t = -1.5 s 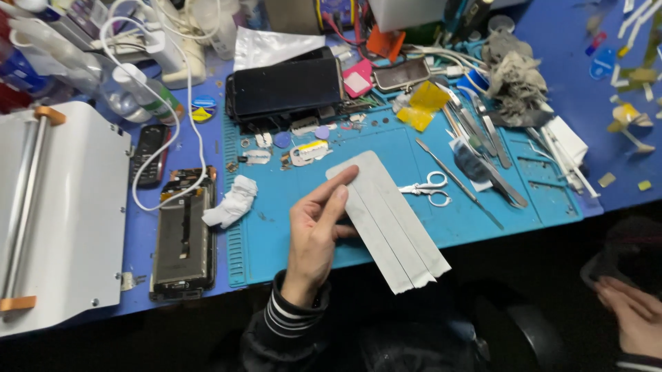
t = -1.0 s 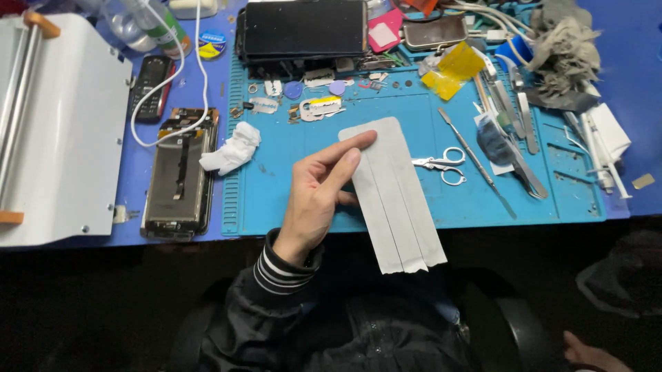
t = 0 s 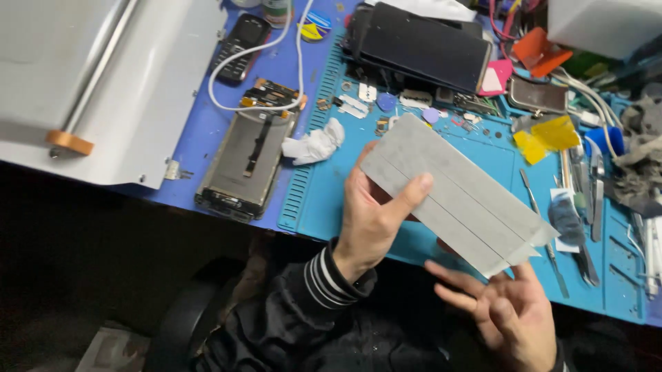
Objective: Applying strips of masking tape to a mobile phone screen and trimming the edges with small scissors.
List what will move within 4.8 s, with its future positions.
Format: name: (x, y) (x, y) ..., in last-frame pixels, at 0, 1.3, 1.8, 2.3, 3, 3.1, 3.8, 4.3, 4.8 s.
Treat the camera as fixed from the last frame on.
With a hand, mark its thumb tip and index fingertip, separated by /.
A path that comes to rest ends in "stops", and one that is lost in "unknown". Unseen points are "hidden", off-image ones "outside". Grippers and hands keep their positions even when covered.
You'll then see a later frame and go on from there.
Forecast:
phone screen covered in masking tape: (455, 196) (448, 213) (445, 212) (449, 216) (446, 218) (446, 218) (449, 225) stops
small metal scissors: hidden (507, 214) (535, 214) (513, 203) (506, 203) (508, 204) (519, 217) (525, 217) (520, 219)
left hand: (425, 184)/(414, 151) (463, 204)/(474, 181) (461, 209)/(483, 164) (465, 213)/(479, 184) (462, 217)/(479, 186) (461, 217)/(478, 187) (462, 228)/(487, 201) (461, 231)/(480, 211) (461, 232)/(482, 210)
right hand: (493, 297)/(488, 235) (526, 237)/(521, 209) (534, 229)/(533, 196) (507, 223)/(523, 195) (506, 219)/(521, 194) (509, 222)/(523, 197) (531, 237)/(537, 209) (533, 235)/(542, 214) (531, 237)/(541, 218)

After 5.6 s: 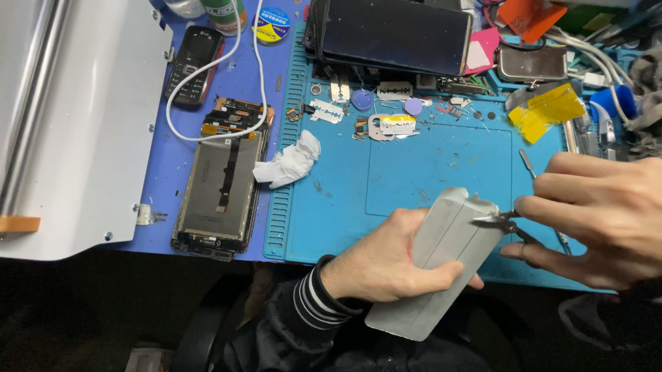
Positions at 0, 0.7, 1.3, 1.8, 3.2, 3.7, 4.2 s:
right hand: (521, 246)/(534, 222) (515, 244)/(533, 223) (516, 245)/(530, 225) (508, 248)/(520, 220) (515, 249)/(533, 231) (511, 251)/(526, 225) (527, 256)/(538, 229)

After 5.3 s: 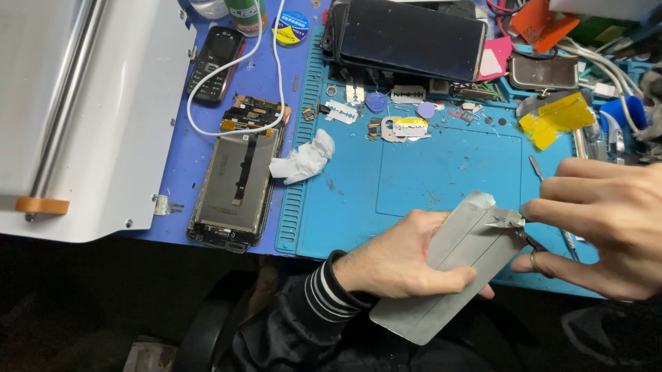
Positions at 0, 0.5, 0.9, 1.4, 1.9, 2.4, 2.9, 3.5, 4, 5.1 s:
small metal scissors: (519, 227) (520, 227) (516, 223) (514, 230) (509, 228) (520, 227) (528, 229) (526, 227) (516, 226) (503, 226)
left hand: (464, 278)/(491, 244) (464, 275)/(489, 242) (462, 275)/(486, 243) (465, 279)/(492, 249) (469, 280)/(494, 246) (467, 270)/(494, 231) (463, 270)/(482, 239) (461, 270)/(480, 244) (460, 269)/(478, 245) (460, 274)/(483, 249)
right hand: (528, 260)/(535, 227) (535, 264)/(546, 232) (534, 253)/(549, 233) (528, 251)/(541, 227) (519, 253)/(527, 228) (529, 263)/(553, 235) (544, 265)/(556, 235) (545, 255)/(559, 241) (531, 254)/(551, 233) (514, 254)/(540, 228)

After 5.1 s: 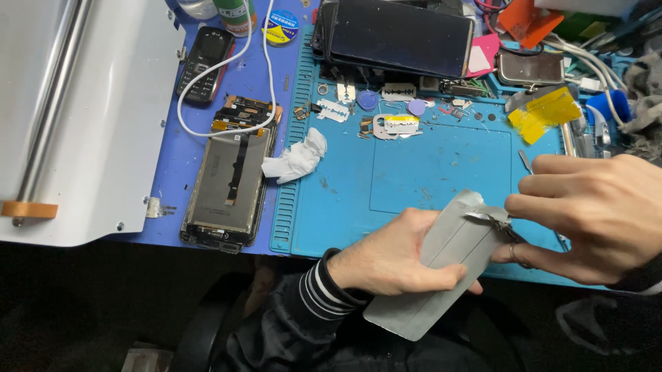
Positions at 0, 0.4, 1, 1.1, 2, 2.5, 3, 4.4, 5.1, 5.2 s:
phone screen covered in masking tape: (435, 269) (433, 268) (427, 270) (428, 271) (428, 275) (432, 294) (433, 303) (464, 244) (565, 253) (565, 253)
small metal scissors: (496, 223) (497, 220) (491, 220) (492, 223) (494, 225) (496, 228) (506, 238) (521, 222) (480, 246) (490, 257)
scrap of masking tape: hidden hidden hidden hidden hidden (488, 223) (491, 231) (509, 215) (507, 250) (495, 243)
left hand: (455, 274)/(478, 248) (455, 272)/(475, 249) (454, 275)/(473, 255) (454, 276)/(477, 255) (453, 281)/(474, 263) (450, 295)/(476, 281) (447, 303)/(482, 293) (437, 234)/(402, 163) (505, 269)/(510, 245) (504, 265)/(508, 256)
right hand: (509, 251)/(533, 225) (510, 250)/(533, 226) (506, 245)/(529, 224) (505, 247)/(530, 225) (510, 252)/(529, 229) (530, 252)/(530, 224) (535, 260)/(540, 238) (523, 247)/(531, 210) (497, 266)/(512, 245) (499, 265)/(513, 243)

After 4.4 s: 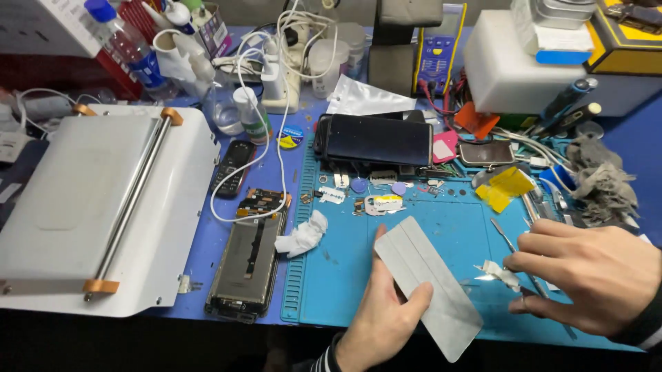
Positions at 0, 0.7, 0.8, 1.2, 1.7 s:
phone screen covered in masking tape: (429, 287) (466, 275) stops
small metal scissors: (509, 278) (474, 303) (485, 313) (513, 270) (530, 268)
scrap of masking tape: (498, 273) (481, 298) (471, 292) (433, 270) (452, 288)
left hand: (427, 290)/(391, 232) (484, 315)/(481, 292) (484, 312)/(483, 303) (430, 283)/(434, 266) (447, 296)/(448, 279)
right hand: (517, 302)/(515, 266) (494, 322)/(502, 299) (496, 321)/(503, 298) (537, 293)/(513, 257) (561, 285)/(529, 237)

